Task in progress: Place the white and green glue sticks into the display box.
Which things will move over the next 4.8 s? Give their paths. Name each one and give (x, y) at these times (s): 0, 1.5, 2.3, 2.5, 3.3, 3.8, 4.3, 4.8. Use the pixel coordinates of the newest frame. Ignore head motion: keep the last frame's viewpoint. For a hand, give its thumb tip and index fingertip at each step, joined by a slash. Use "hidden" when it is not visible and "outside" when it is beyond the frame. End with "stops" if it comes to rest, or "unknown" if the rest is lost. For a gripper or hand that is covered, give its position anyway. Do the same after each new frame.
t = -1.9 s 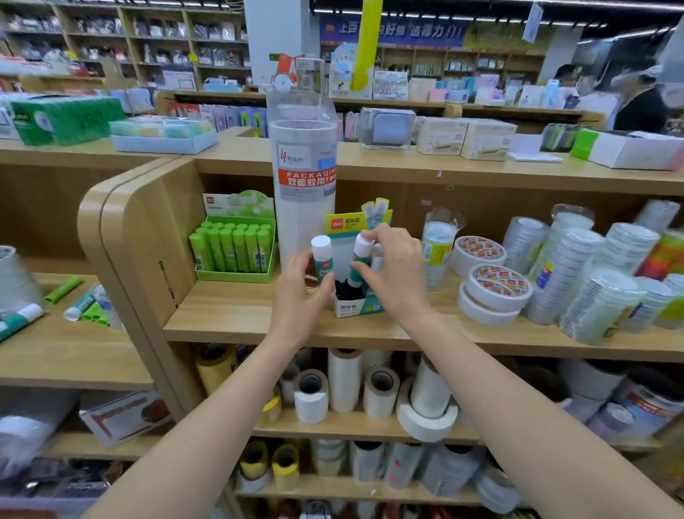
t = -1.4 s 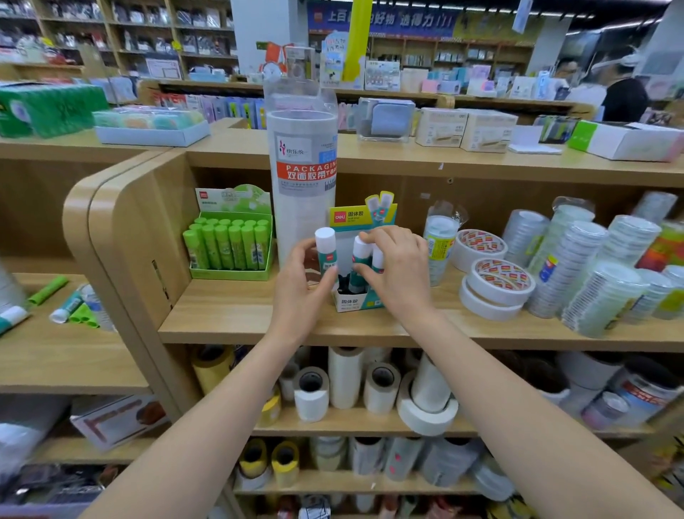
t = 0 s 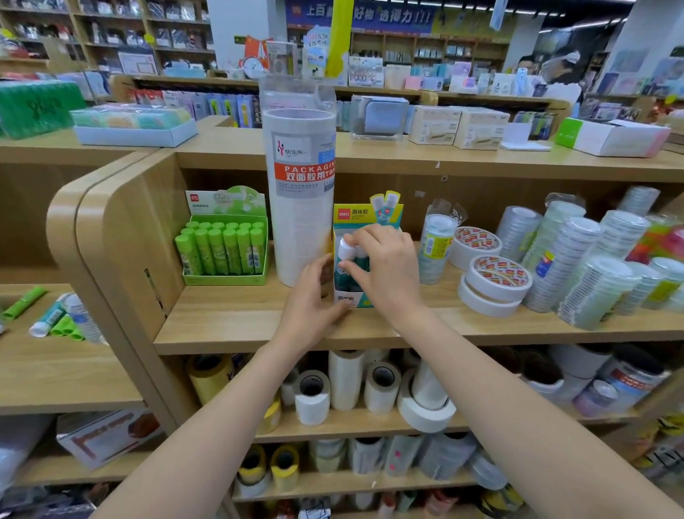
white and teal glue stick: (345, 262) (331, 263) stops
large white and teal glue stick: outside outside (0, 342) (21, 344) (47, 350) (42, 366) (138, 399) (227, 363)
large white and teal glue stick: hidden (119, 320) (119, 320) (119, 320) (117, 330) (89, 374) (151, 426) (262, 401)
left hand: (352, 302)/(335, 255) (83, 432)/(92, 393) outside outside outside outside (82, 427)/(97, 394) (201, 393)/(196, 360)
right hand: (344, 263)/(352, 242) (84, 399)/(68, 382) (1, 368)/(15, 368) (7, 367)/(13, 370) (97, 339)/(108, 337) (59, 381)/(101, 343) (116, 440)/(171, 388) (239, 418)/(292, 354)

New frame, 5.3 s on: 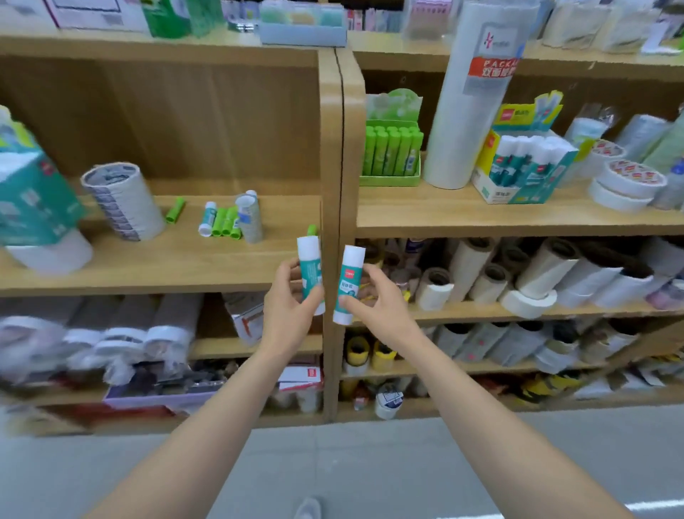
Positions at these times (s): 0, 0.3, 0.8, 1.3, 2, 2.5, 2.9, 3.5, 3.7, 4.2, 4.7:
large white and teal glue stick: (311, 274) (164, 288) outside outside outside outside outside outside stops
large white and teal glue stick: (348, 285) (219, 288) (22, 232) outside outside stops
stack of small clear tape rolls: (249, 218) (249, 218) (249, 218) (249, 218) (249, 218) (249, 218) (249, 218) (249, 218) (249, 218) (267, 212) (267, 215)
left hand: (322, 283)/(309, 259) (193, 296)/(177, 277) outside outside outside outside outside (77, 260)/(87, 247) (177, 252)/(190, 226) (209, 234)/(212, 215) (204, 224)/(200, 220)
right hand: (338, 296)/(345, 266) (204, 304)/(231, 246) outside/(38, 188) outside outside outside outside (154, 237)/(165, 223) (230, 244)/(253, 230) (258, 225)/(275, 212) (258, 226)/(277, 213)

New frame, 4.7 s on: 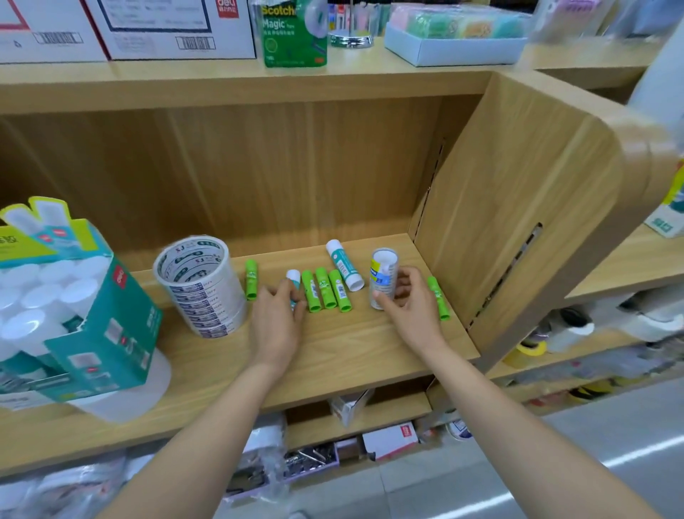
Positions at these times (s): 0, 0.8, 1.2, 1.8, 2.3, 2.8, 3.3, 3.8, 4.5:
white and teal glue stick: (293, 289) (287, 286) (284, 294) (240, 317) outside outside outside outside (59, 388)
large white and teal glue stick: (344, 265) (335, 266) (338, 279) (298, 292) (141, 355) (48, 267) (79, 313) (82, 334) (76, 339)
left hand: (302, 301)/(295, 296) (295, 288)/(279, 277) (290, 300)/(274, 285) (252, 331)/(231, 306) outside outside outside outside (39, 438)/(39, 371)
right hand: (372, 294)/(390, 274) (332, 281)/(330, 257) (338, 297)/(341, 284) (287, 321)/(299, 274) (98, 389)/(139, 315) outside/(16, 218) (58, 326)/(30, 274) (41, 336)/(75, 310) (177, 372)/(164, 352)

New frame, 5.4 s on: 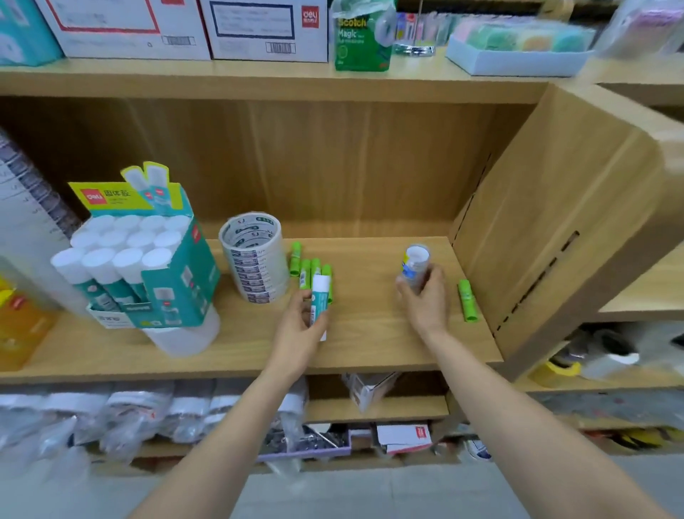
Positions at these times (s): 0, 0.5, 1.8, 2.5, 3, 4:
white and teal glue stick: (320, 306) (378, 358) outside outside outside outside
stack of small clear tape rolls: (414, 272) (432, 352) outside outside outside outside
left hand: (325, 310)/(315, 290) (387, 368)/(379, 331) outside outside outside outside
right hand: (397, 281)/(418, 273) (420, 358)/(441, 336) outside outside outside outside

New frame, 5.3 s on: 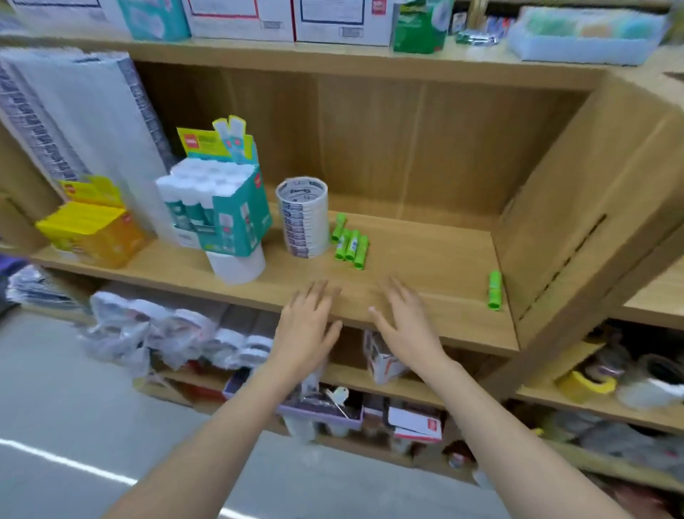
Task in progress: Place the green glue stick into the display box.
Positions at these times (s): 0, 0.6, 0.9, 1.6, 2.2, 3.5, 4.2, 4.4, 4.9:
green glue stick: (343, 244) (343, 244) (345, 237) (339, 254) (332, 270) (352, 258) (437, 324) (554, 348) (669, 309)
green glue stick: (353, 245) (353, 245) (368, 253) (373, 258) (373, 258) (364, 255) (462, 324) (593, 353) outside
green glue stick: (361, 251) (361, 251) (385, 263) (398, 265) (390, 268) (385, 256) (488, 331) (626, 357) outside
left hand: (338, 319)/(334, 289) (329, 278)/(330, 262) (361, 259)/(361, 247) (341, 270)/(347, 253) (338, 276)/(328, 256) (365, 263)/(349, 263) (455, 338)/(458, 319) (584, 365)/(590, 354) outside
right hand: (369, 305)/(377, 279) (341, 260)/(346, 244) (372, 271)/(370, 270) (399, 265)/(387, 255) (381, 275)/(391, 264) (381, 257)/(380, 263) (486, 331)/(477, 323) (634, 361)/(630, 350) outside

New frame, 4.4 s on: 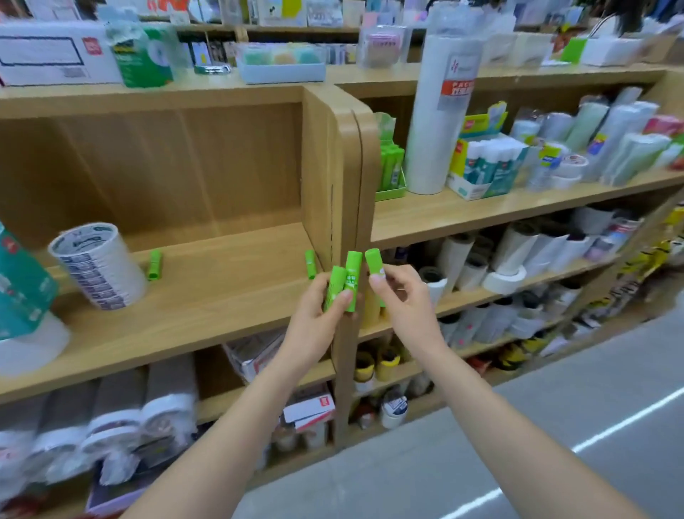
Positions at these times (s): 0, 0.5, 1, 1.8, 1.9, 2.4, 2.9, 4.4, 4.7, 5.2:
green glue stick: (335, 288) (396, 232) (389, 228) (401, 227) (397, 224) (383, 222) (383, 223) (403, 203) (438, 186) (427, 192)
green glue stick: (352, 279) (411, 220) (405, 213) (421, 208) (417, 205) (400, 205) (399, 208) (423, 196) hidden hidden
green glue stick: (376, 274) (433, 201) (399, 195) (447, 207) (444, 198) (416, 198) (410, 201) hidden hidden hidden
green display box of glue sticks: (389, 163) (389, 163) (384, 160) (429, 184) (426, 184) (419, 179) stops
left hand: (348, 290)/(351, 281) (413, 227)/(406, 218) (405, 223)/(402, 216) (420, 220)/(415, 211) (416, 217)/(410, 208) (401, 217)/(395, 208) (401, 218)/(395, 207) (415, 210)/(402, 196) (450, 195)/(435, 182) (423, 216)/(421, 175)
right hand: (371, 273)/(365, 267) (433, 197)/(426, 202) (395, 192)/(396, 196) (443, 203)/(450, 215) (447, 194)/(437, 197) (413, 203)/(419, 176) (413, 206)/(409, 179) (426, 197)/(423, 178) (445, 189)/(444, 165) (431, 191)/(430, 174)

